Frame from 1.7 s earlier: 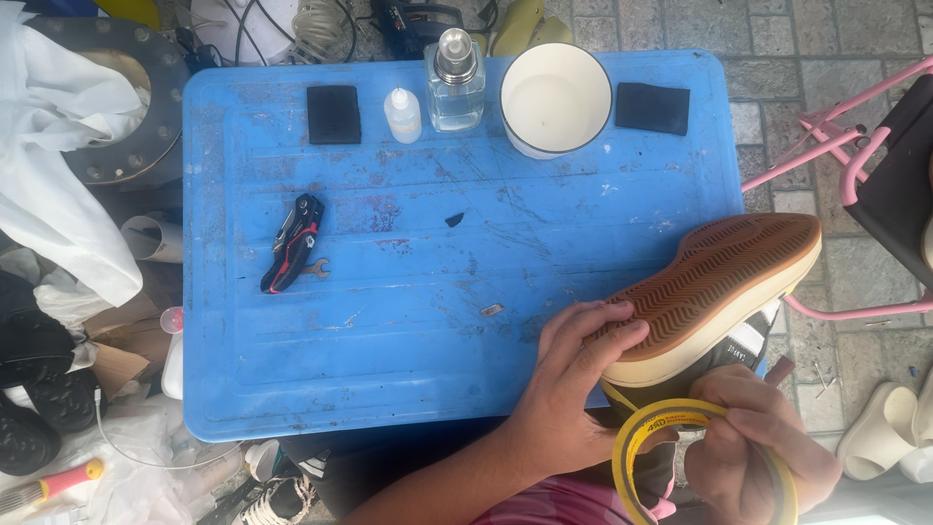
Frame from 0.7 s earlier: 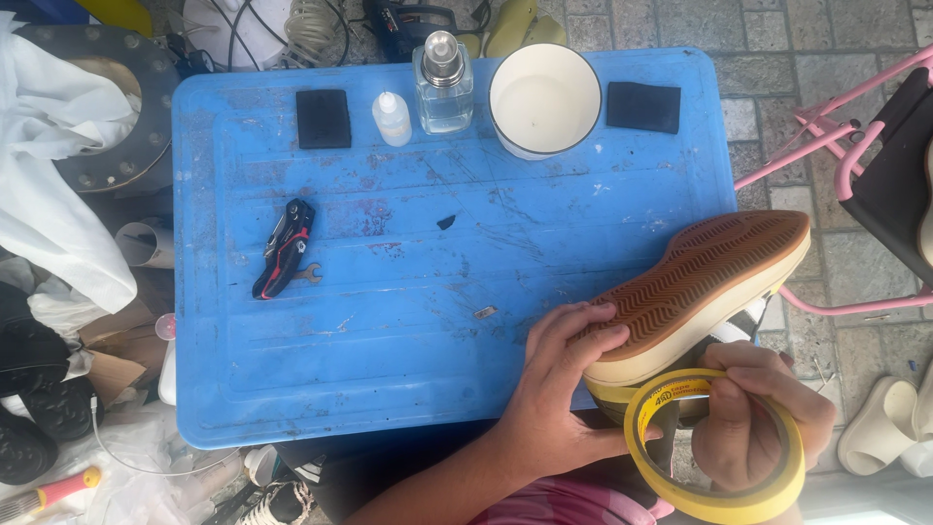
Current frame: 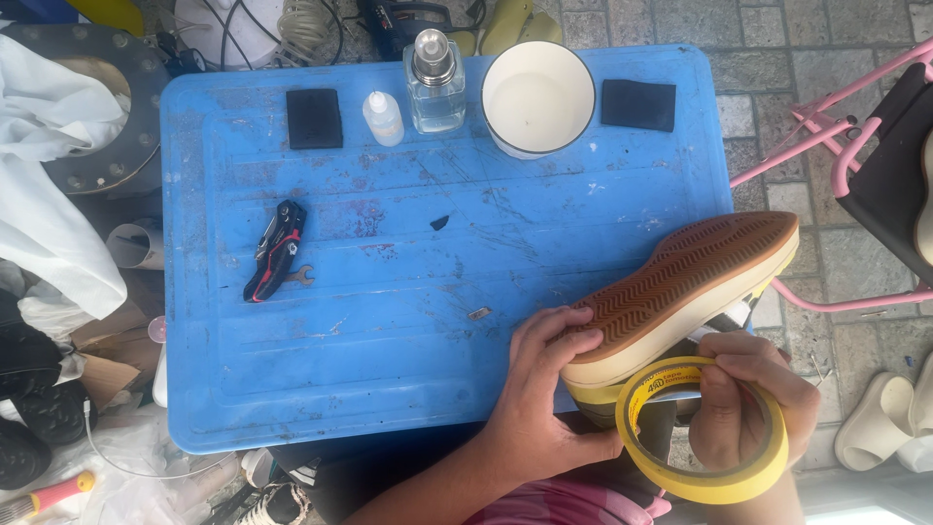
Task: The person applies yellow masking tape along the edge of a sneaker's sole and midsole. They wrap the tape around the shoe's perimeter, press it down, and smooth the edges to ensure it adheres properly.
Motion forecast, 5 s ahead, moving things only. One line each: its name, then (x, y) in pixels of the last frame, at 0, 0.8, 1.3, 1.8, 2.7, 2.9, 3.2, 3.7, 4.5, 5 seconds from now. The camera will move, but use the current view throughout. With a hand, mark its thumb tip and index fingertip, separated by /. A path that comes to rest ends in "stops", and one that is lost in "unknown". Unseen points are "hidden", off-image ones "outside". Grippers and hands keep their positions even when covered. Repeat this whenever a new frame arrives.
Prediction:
black sneaker with cream midsole and brown sole: (678, 303) (622, 305) (618, 302) (622, 307) (624, 330) (630, 331) (632, 331) (616, 342) (580, 332) (576, 331)
roll of yellow masking tape: (701, 430) (632, 404) (618, 411) (629, 417) (649, 426) (660, 428) (671, 427) (661, 432) (593, 417) (619, 410)
left hand: (627, 430)/(593, 333) (565, 431)/(532, 326) (538, 386)/(527, 324) (556, 425)/(540, 331) (551, 419)/(537, 390) (552, 413)/(546, 394) (551, 411)/(557, 389) (512, 411)/(539, 393) (476, 384)/(513, 357) (474, 393)/(458, 308)
right hand: (718, 362)/(751, 357) (658, 344)/(686, 345) (614, 344)/(634, 331) (632, 352)/(654, 344) (666, 364)/(695, 369) (674, 367)/(702, 373) (687, 375)/(713, 385) (686, 444)/(693, 426) (642, 434)/(616, 406) (658, 439)/(646, 394)

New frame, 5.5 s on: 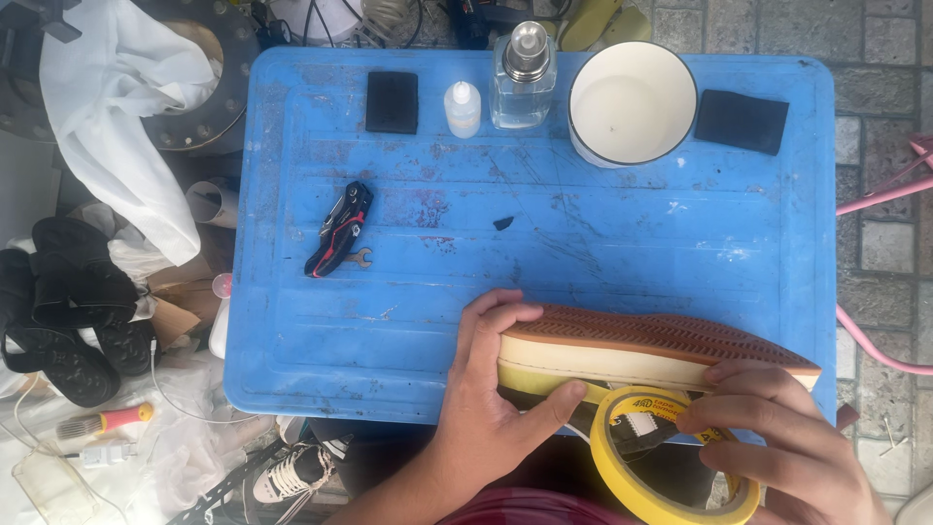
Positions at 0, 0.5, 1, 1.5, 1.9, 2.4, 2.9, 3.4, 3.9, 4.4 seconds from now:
black sneaker with cream midsole and brown sole: (649, 365) (630, 345) (632, 341) (633, 344) (638, 343) (639, 340) (640, 337) (642, 338) (642, 337) (635, 336)
roll of yellow masking tape: (675, 458) (696, 470) (680, 454) (676, 455) (680, 460) (682, 453) (673, 451) (697, 457) (705, 452) (707, 455)
left hand: (576, 389)/(533, 310) (561, 383)/(520, 318) (564, 378)/(545, 317) (580, 384)/(548, 321) (585, 384)/(549, 325) (583, 379)/(548, 323) (584, 379)/(570, 326) (593, 370)/(566, 324) (599, 373)/(565, 323) (604, 364)/(555, 333)
right hand: (690, 505)/(702, 447) outside/(727, 495) outside/(702, 484) outside/(694, 474) outside/(700, 487) outside/(701, 475) outside/(685, 478) outside/(705, 481) outside/(715, 474) outside/(709, 475)

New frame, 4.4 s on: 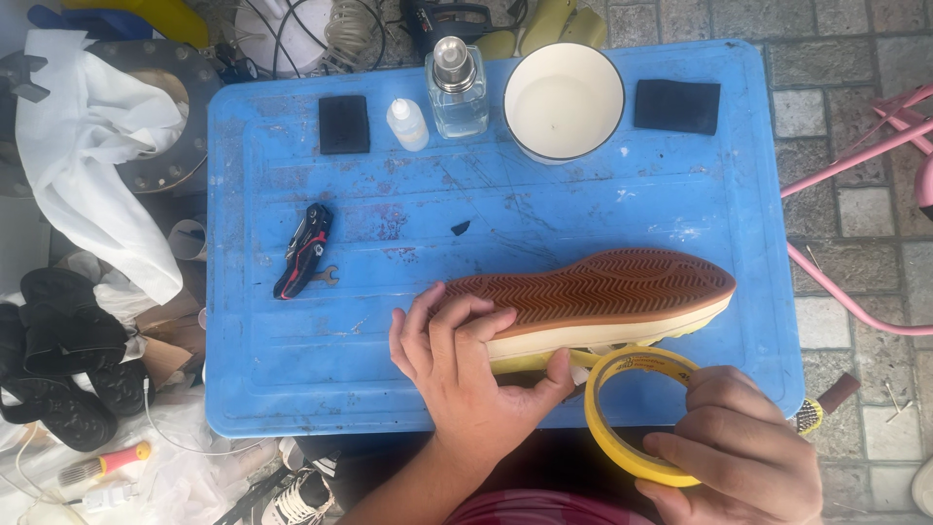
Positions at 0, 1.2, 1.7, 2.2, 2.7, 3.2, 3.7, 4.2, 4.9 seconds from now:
roll of yellow masking tape: (653, 417) (661, 406) (665, 405) (671, 398) (675, 391) (675, 393) (677, 389) (676, 387) (685, 382)
left hand: (557, 343)/(504, 317) (587, 356)/(555, 304) (580, 350)/(552, 303) (569, 345)/(548, 302) (571, 341)/(547, 298) (585, 346)/(541, 294) (581, 342)/(542, 291) (576, 333)/(541, 290) (592, 336)/(558, 287)
right hand: (628, 487)/(656, 435) (636, 473)/(664, 430) (635, 461)/(667, 423) (644, 456)/(677, 417) (649, 445)/(680, 403) (654, 448)/(685, 408) (651, 447)/(683, 404) (648, 442)/(678, 399) (660, 433)/(689, 393)

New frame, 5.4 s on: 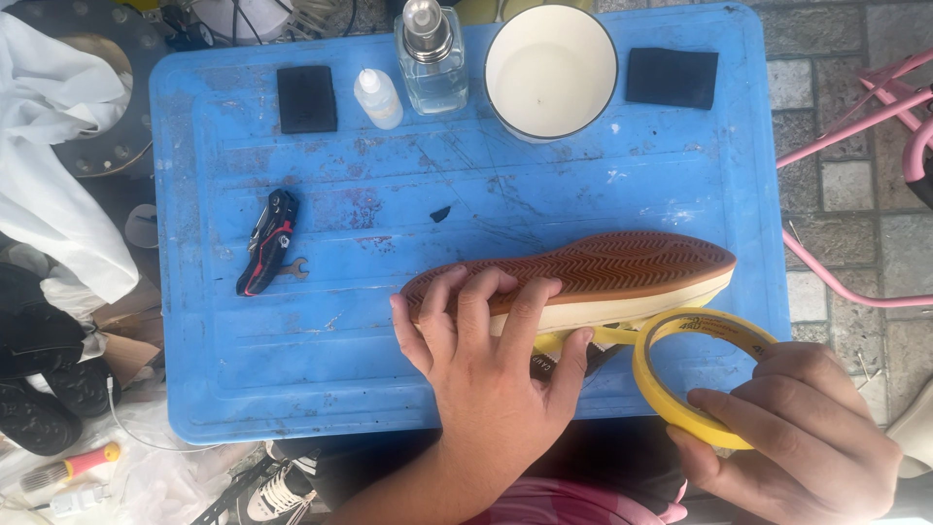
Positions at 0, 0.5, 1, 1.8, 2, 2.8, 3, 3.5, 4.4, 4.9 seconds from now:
black sneaker with cream midsole and brown sole: (569, 299) (573, 300) (577, 300) (573, 300) (572, 302) (576, 303) (572, 305) (578, 305) (582, 293) (596, 287)
roll of yellow masking tape: (706, 378) (729, 374) (746, 372) (754, 378) (753, 381) (766, 375) (766, 378) (770, 372) (749, 338) (855, 311)
left hand: (586, 332)/(552, 286) (588, 334)/(554, 291) (593, 324)/(556, 286) (605, 324)/(594, 278) (604, 325)/(594, 279) (605, 322)/(590, 277) (608, 319)/(594, 272) (659, 311)/(639, 269) (653, 285)/(632, 248) (658, 283)/(629, 233)
right hand: (674, 425)/(704, 397) (692, 401)/(720, 379) (689, 393)/(712, 374) (672, 390)/(697, 374) (675, 387)/(699, 373) (689, 384)/(715, 368) (678, 383)/(706, 367) (667, 385)/(691, 368) (656, 356)/(668, 359) (741, 328)/(776, 325)

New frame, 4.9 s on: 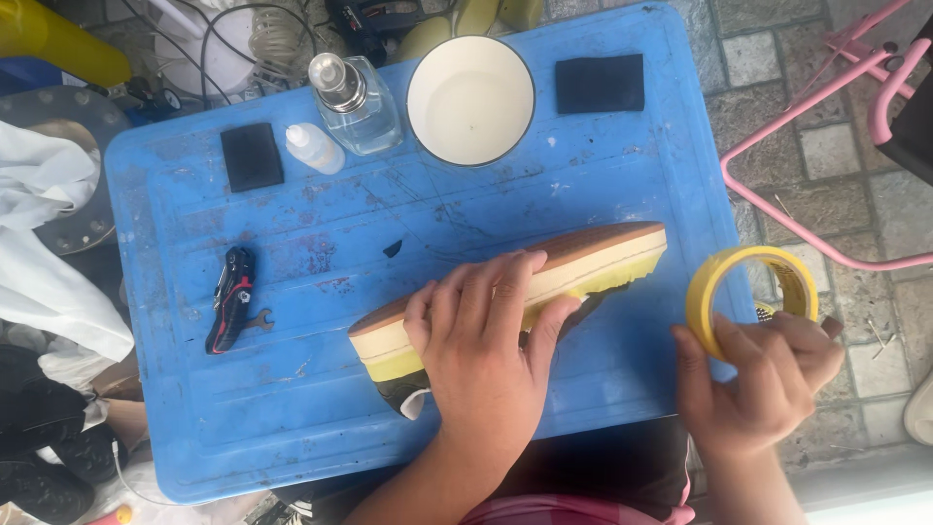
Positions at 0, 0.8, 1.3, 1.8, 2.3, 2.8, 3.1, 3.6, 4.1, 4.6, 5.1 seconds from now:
black sneaker with cream midsole and brown sole: (510, 309) (481, 330) (375, 399) (354, 403) (121, 429) (245, 388) (246, 380) (263, 380) (314, 376) (324, 368) (321, 372)
roll of yellow masking tape: (752, 306) (605, 382) (605, 382) (605, 382) (631, 297) (588, 252) stops
black and red multi-tool: (232, 299) (232, 299) (209, 303) (212, 292) stops
small metal blade piece: hidden hidden hidden hidden (448, 342) hidden hidden hidden (482, 291) (497, 287) (485, 293)
left hand: (570, 298)/(532, 255) (474, 328)/(482, 271) (222, 337)/(170, 287) (411, 466)/(367, 352) outside (268, 451)/(216, 335) (285, 442)/(241, 317) (308, 444)/(262, 317) (361, 373)/(338, 312) (358, 356)/(342, 307) (358, 359)/(338, 308)
right hand: (681, 327)/(710, 321) (567, 300)/(573, 243) (433, 347)/(424, 295) (543, 271)/(544, 234) (624, 336)/(648, 231) (428, 370)/(416, 357) (439, 365)/(429, 348) (448, 376)/(439, 364) (472, 307)/(464, 301) (500, 288)/(493, 282) (491, 318)/(476, 298)

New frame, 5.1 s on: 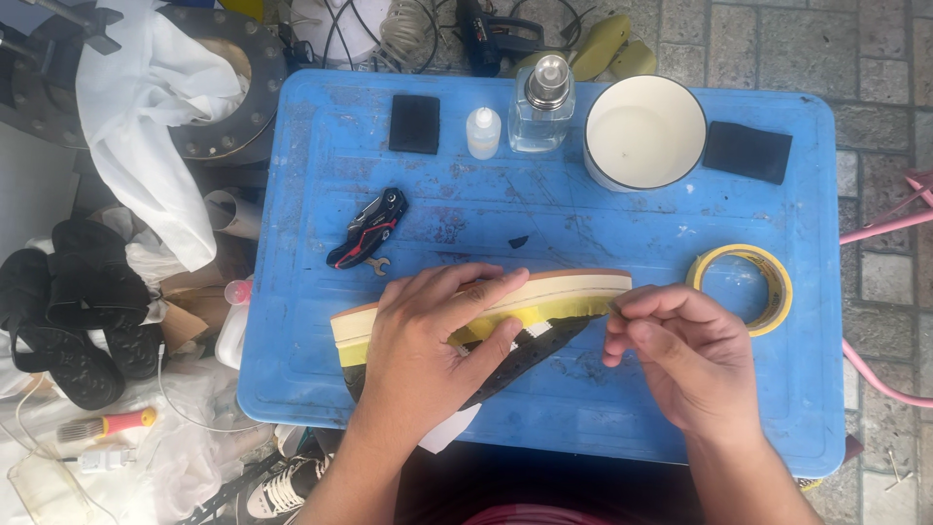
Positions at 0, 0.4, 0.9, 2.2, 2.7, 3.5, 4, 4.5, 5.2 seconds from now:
black sneaker with cream midsole and brown sole: (483, 330) (484, 332) (479, 333) (487, 330) (488, 331) (487, 329) (491, 329) (494, 326) (489, 309)
small metal blade piece: (612, 305) (576, 318) (550, 310) (590, 304) (568, 310) (591, 308) (601, 308) (627, 304) (613, 285)
left hand: (516, 328)/(522, 275) (525, 349)/(525, 277) (521, 345)/(524, 276) (523, 332)/(525, 274) (521, 328)/(528, 275) (519, 325)/(527, 275) (520, 324)/(528, 277) (528, 417)/(536, 276) (481, 386)/(521, 246)
right hand: (637, 327)/(629, 305) (581, 325)/(597, 314) (562, 323)/(563, 302) (607, 309)/(607, 295) (583, 323)/(588, 304) (603, 312)/(610, 296) (620, 308)/(625, 305) (632, 304)/(648, 298) (621, 294)/(638, 293)

